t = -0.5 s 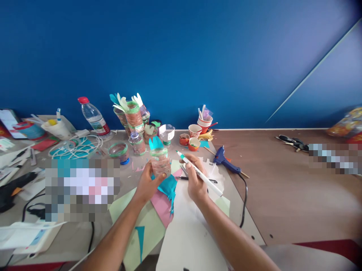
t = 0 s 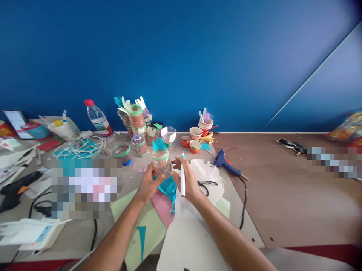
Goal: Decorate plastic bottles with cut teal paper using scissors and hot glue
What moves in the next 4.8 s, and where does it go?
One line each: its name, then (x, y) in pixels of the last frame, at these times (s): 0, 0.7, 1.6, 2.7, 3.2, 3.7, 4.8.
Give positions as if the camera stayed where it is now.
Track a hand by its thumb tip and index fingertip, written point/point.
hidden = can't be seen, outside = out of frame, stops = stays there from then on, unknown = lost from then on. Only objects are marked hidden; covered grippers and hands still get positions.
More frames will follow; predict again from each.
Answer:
cut plastic bottle with teal paper petals: (161, 160) (161, 162) (154, 157) (157, 161) (157, 160) (155, 144) (111, 97)
white marker with green band: (183, 175) (179, 176) (179, 177) (174, 166) (166, 171) (169, 143) (115, 93)
left hand: (167, 173)/(164, 162) (163, 176)/(162, 162) (159, 169)/(152, 156) (162, 172)/(147, 155) (161, 171)/(147, 155) (158, 169)/(148, 158) (157, 170)/(154, 162)
right hand: (172, 173)/(174, 159) (171, 176)/(173, 161) (172, 175)/(173, 161) (170, 163)/(162, 152) (163, 163)/(151, 157) (165, 141)/(156, 135) (114, 92)/(112, 91)

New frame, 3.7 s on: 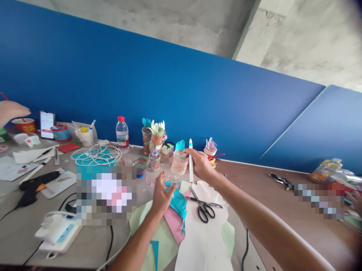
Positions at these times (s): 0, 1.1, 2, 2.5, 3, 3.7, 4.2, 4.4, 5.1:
cut plastic bottle with teal paper petals: (179, 160) (145, 118) (146, 118) (168, 110) (176, 133) (168, 143) (167, 146) stops
white marker with green band: (191, 161) (149, 116) (148, 115) (175, 109) (181, 134) (174, 144) (173, 146) stops
left hand: (173, 183)/(164, 172) (173, 184)/(168, 177) stops
right hand: (187, 159)/(181, 153) (149, 115)/(146, 114) (149, 114)/(146, 114) (173, 108)/(170, 107) (181, 133)/(176, 130) (174, 143)/(170, 141) (173, 145)/(168, 142) stops

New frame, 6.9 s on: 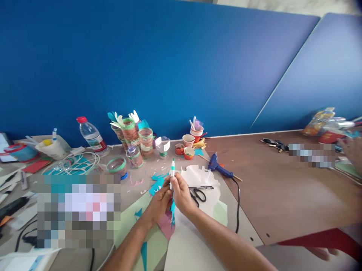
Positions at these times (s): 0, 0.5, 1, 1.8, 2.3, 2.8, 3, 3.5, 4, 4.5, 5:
white marker with green band: (172, 175) (174, 171) (175, 167) (178, 172) (176, 174) (174, 176) (173, 176) (182, 167) (180, 162) (170, 160) (170, 160)
left hand: (172, 189)/(171, 198) (159, 181)/(154, 173) (156, 178)/(155, 177) (158, 180)/(153, 174) (158, 182)/(153, 173) (160, 185)/(158, 176) (161, 187)/(160, 179) (161, 183)/(154, 171) (151, 179)/(149, 172) (139, 177)/(133, 170) (157, 182)/(157, 178)
right hand: (172, 175)/(168, 182) (176, 172)/(169, 174) (178, 174)/(172, 168) (184, 168)/(176, 171) (180, 170)/(173, 173) (177, 171)/(171, 176) (177, 171)/(171, 176) (185, 163)/(180, 165) (180, 171)/(180, 157) (183, 169)/(180, 160) (184, 169)/(179, 168)

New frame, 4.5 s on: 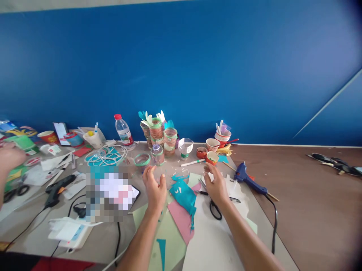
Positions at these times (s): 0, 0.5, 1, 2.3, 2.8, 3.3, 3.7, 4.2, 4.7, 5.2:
teal paper piece: (184, 195) (184, 195) (184, 195) (190, 182) (215, 166) (204, 173) (196, 178) (177, 175) (194, 173) (185, 173)
pink paper sheet: (182, 219) (182, 219) (182, 219) (183, 203) (179, 190) (176, 181) (169, 184) stops
left hand: (162, 174)/(157, 166) (179, 182)/(178, 179) (176, 183)/(178, 179) (183, 188)/(182, 175) unknown
right hand: (206, 174)/(204, 164) (208, 174)/(202, 171) (211, 173)/(205, 170) (199, 178)/(196, 177) (221, 167)/(222, 168) (212, 169)/(211, 169) (205, 172)/(203, 173) (195, 183)/(192, 179) (201, 175)/(203, 180) (202, 174)/(200, 175)

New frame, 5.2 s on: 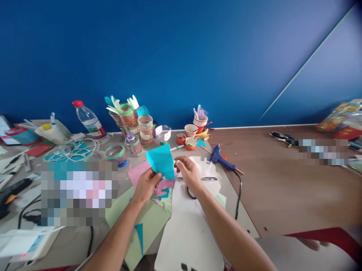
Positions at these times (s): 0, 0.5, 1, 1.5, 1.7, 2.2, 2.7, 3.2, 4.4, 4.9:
teal paper piece: (162, 162) (159, 161) (159, 163) (159, 162) (158, 162) (152, 160) (143, 163) (142, 160) (163, 154) (159, 173)
black-handled scissors: (189, 188) (189, 188) (189, 188) (188, 186) (187, 187) (190, 183) (163, 180) (156, 179) (181, 156) (177, 161)
left hand: (162, 172)/(160, 177) (158, 170)/(154, 173) (157, 171)/(155, 168) (158, 172)/(155, 174) (157, 172)/(155, 175) (153, 170)/(153, 171) (152, 175)/(154, 173) (151, 169)/(152, 167) (156, 169)/(156, 173) (147, 167)/(153, 163)
right hand: (176, 161)/(175, 161) (186, 154)/(183, 153) (193, 189)/(192, 178) (194, 191)/(194, 182) (195, 191)/(192, 180) (198, 185)/(193, 177) (169, 181)/(170, 172) (161, 178)/(160, 165) (172, 163)/(176, 154) (172, 172)/(169, 161)

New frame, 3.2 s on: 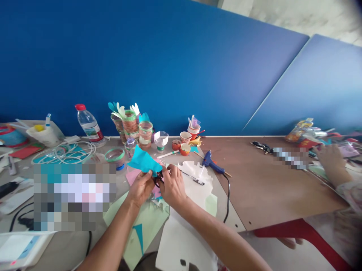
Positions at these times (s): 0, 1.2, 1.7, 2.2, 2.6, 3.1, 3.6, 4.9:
teal paper piece: (145, 162) (164, 157) (160, 174) (147, 163) (143, 161) (146, 163) (145, 163) hidden
black-handled scissors: (159, 178) (182, 157) (179, 160) (176, 164) (165, 175) (165, 173) (164, 172) (176, 164)
left hand: (153, 169)/(154, 168) (158, 169)/(157, 174) (150, 168)/(154, 165) (147, 163)/(144, 160) stops
right hand: (161, 179)/(161, 167) (172, 165)/(175, 157) (173, 172)/(169, 162) (171, 170)/(167, 166) (161, 184)/(159, 178) (160, 182)/(160, 179) (161, 181)/(161, 180) (165, 170)/(165, 165)

